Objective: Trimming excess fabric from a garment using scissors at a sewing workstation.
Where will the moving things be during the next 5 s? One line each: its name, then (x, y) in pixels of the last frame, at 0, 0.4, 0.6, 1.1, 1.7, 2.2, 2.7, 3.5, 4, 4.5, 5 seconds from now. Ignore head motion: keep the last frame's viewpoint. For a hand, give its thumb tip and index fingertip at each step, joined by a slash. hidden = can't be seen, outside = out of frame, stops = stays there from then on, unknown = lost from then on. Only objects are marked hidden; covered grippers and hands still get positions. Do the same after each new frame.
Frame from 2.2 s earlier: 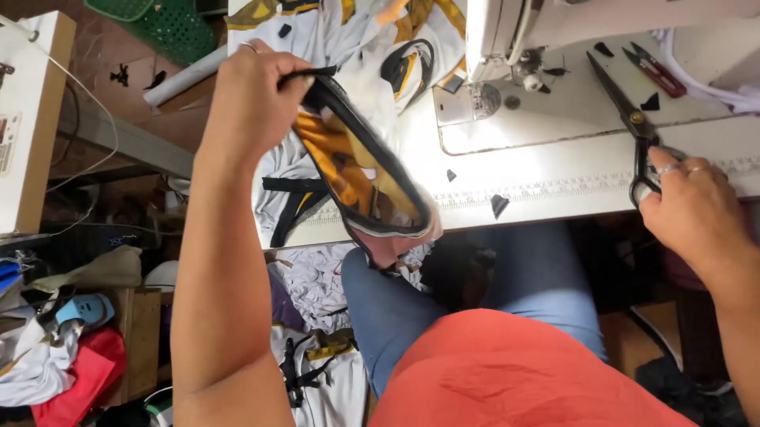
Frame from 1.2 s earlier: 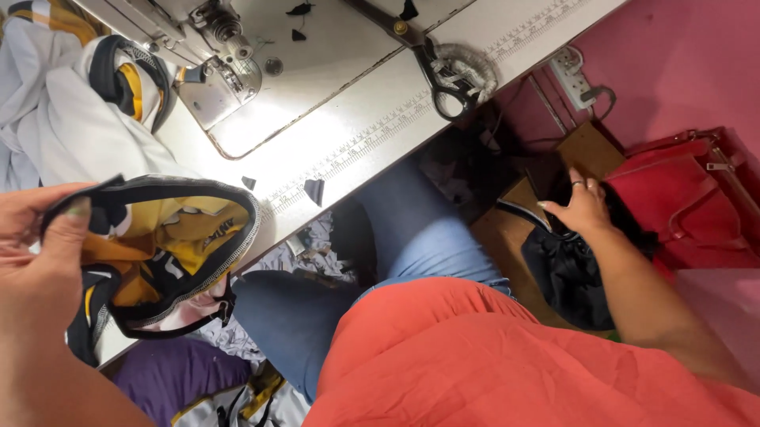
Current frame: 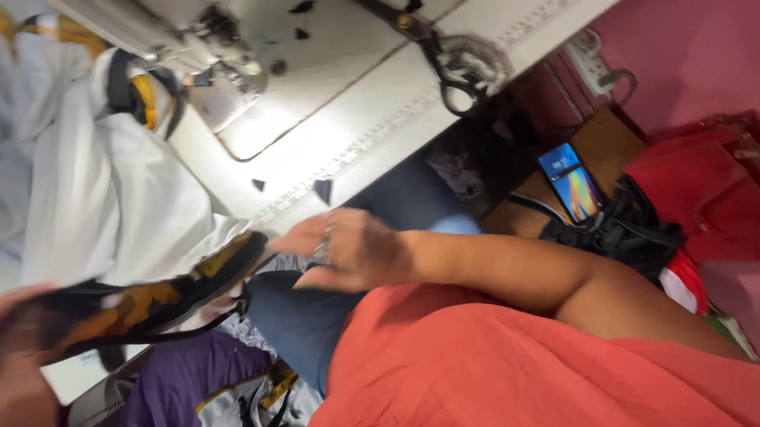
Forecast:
large black-handled tailor scissors: (420, 33) (399, 22) (414, 20) (378, 128) (287, 229) (77, 216) (137, 113) (321, 258) (334, 255) (323, 264) (302, 273)
white jersey with black and gold trim: (131, 225) (84, 212) (85, 214) (68, 225) (43, 238) (22, 252) (25, 264) (132, 243) (125, 251) (113, 258) (107, 262)
left hand: (26, 304)/(57, 294) (119, 260)/(131, 244) (86, 258)/(110, 252) (93, 275)/(113, 261) (93, 280)/(121, 268) (79, 288)/(98, 266) outside (240, 307)/(242, 309) (222, 325)/(216, 319) (228, 326)/(221, 321) (233, 337)/(186, 317)
right hand: (298, 282)/(275, 247) (430, 74)/(421, 44) (458, 78)/(441, 50) (458, 181)/(422, 115) (351, 278)/(295, 213) (192, 267)/(106, 216) (230, 194)/(170, 124) (379, 295)/(332, 236) (393, 288)/(345, 230) (384, 303)/(328, 245) (367, 315)/(312, 251)

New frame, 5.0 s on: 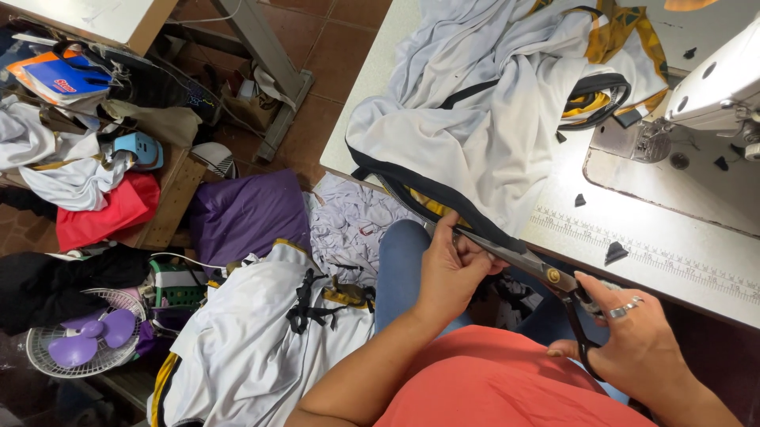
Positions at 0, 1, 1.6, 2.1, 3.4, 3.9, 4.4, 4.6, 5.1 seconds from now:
large black-handled tailor scissors: (556, 278) (544, 272) (544, 269) (544, 267) (545, 268) (543, 264) (549, 271) (549, 262) (549, 255)
white jersey with black and gold trim: (499, 140) (500, 135) (498, 135) (504, 132) (516, 129) (525, 127) (528, 127) (539, 118) (542, 117)
left hand: (485, 257)/(465, 211) (472, 240)/(473, 217) (489, 255)/(482, 224) (457, 230)/(453, 212) (449, 217)/(433, 192) (472, 239)/(441, 175) (456, 210)/(440, 180) (474, 218)/(474, 195) (491, 229)/(491, 211)
right hand: (549, 351)/(580, 276) (539, 344)/(569, 271) (543, 329)/(567, 274) (535, 335)/(566, 267) (535, 333)/(571, 274) (531, 325)/(563, 270) (537, 335)/(572, 281) (527, 329)/(572, 267) (526, 325)/(574, 262)

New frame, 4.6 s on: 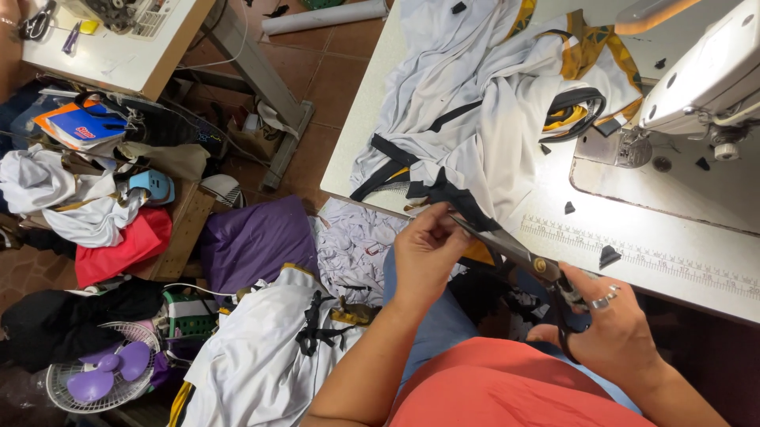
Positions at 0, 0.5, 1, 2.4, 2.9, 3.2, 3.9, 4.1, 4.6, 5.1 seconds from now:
large black-handled tailor scissors: (543, 267) (542, 261) (543, 263) (499, 304) (516, 308) (510, 327) (543, 340) (547, 342) (552, 342) (591, 338)
white jersey with black and gold trim: (517, 133) (518, 132) (519, 130) (487, 163) (486, 162) (482, 168) (497, 159) (507, 159) (509, 157) (502, 125)
left hand: (466, 229)/(464, 207) (482, 239)/(480, 222) (496, 248)/(493, 243) (400, 272)/(403, 283) (403, 266)/(403, 260) (404, 274)/(399, 266) (401, 238)/(409, 240) (409, 223)/(405, 243) (420, 179)/(414, 186) unknown
right hand: (528, 335)/(564, 270) (526, 331)/(565, 266) (529, 337)/(565, 268) (533, 361)/(500, 304) (595, 371)/(515, 321) (578, 379)/(516, 337) (597, 418)/(548, 356) (598, 424)/(556, 356) (621, 419)/(567, 365) (654, 415)/(604, 360)

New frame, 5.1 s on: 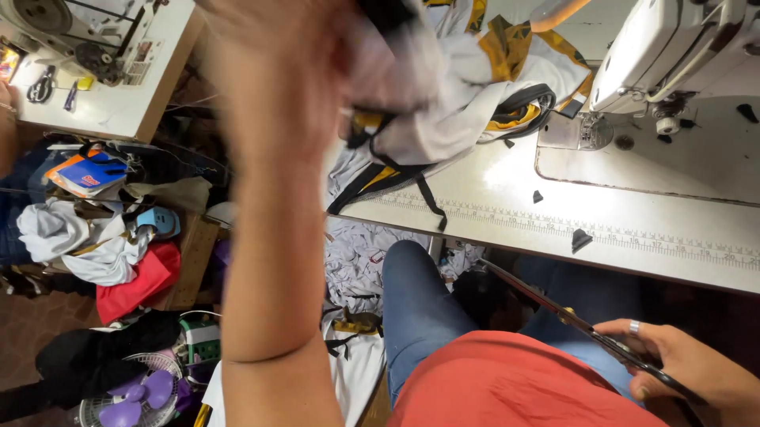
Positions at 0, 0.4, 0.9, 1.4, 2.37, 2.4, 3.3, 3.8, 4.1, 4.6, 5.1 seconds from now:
large black-handled tailor scissors: (572, 320) (597, 275) (572, 275) (559, 270) (547, 274) (545, 272) (532, 271) (517, 259) (514, 255) (516, 259) (504, 254)
white jersey with black and gold trim: (447, 126) (439, 103) (439, 106) (432, 106) (421, 115) (421, 115) (421, 116) (418, 118) (416, 119) (418, 121) (421, 124)
right hand: (638, 390)/(588, 340) (595, 359)/(618, 276) (566, 357)/(592, 276) (546, 346)/(587, 272) (542, 345)/(571, 277) (540, 343)/(570, 275) (535, 337)/(555, 277) (517, 330)/(541, 260) (512, 327)/(535, 258) (521, 326)/(540, 264) (504, 324)/(526, 253)

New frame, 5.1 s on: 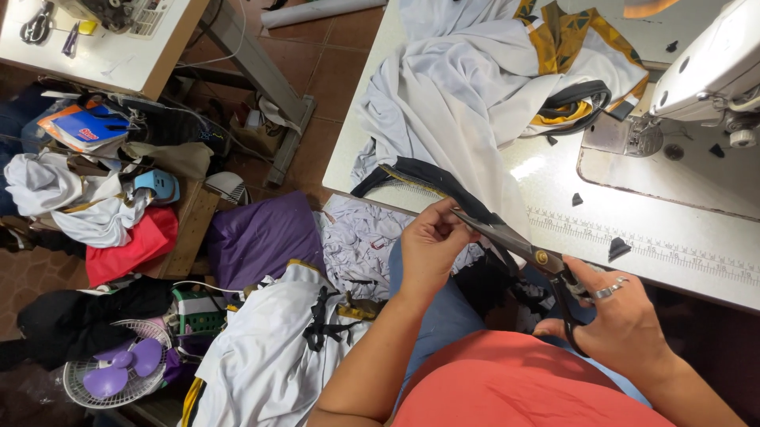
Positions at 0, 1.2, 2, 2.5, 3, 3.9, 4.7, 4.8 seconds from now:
large black-handled tailor scissors: (543, 259) (543, 263) (538, 260) (536, 255) (537, 250) (535, 244) (539, 244) (543, 241)
left hand: (465, 227)/(463, 200) (458, 220)/(445, 191) (461, 222)/(449, 199) (449, 211)/(452, 207) (446, 216)/(439, 202) (448, 221)/(436, 204) (469, 226)/(462, 214) (473, 227)/(473, 209)
right hand: (534, 331)/(569, 260) (538, 328)/(571, 268) (536, 327)/(560, 266) (526, 317)/(566, 253) (529, 307)/(568, 246) (525, 309)/(562, 243) (534, 307)/(567, 243) (543, 306)/(570, 244)

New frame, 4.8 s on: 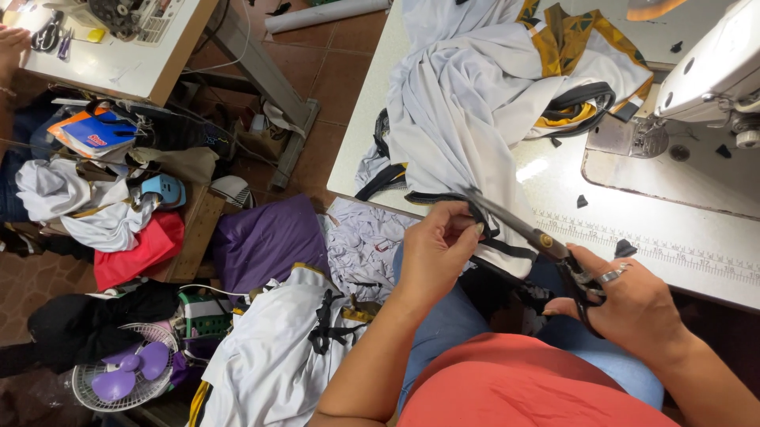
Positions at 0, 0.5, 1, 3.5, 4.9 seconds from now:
large black-handled tailor scissors: (547, 243) (629, 255) (555, 258) hidden hidden
white jersey with black and gold trim: (481, 116) (486, 121) (495, 119) hidden (290, 356)
left hand: (477, 229)/(477, 212) (472, 192)/(477, 189) (484, 179)/(486, 184) unknown
right hand: (548, 308)/(574, 246) (629, 337)/(638, 279) (565, 345)/(569, 272) unknown

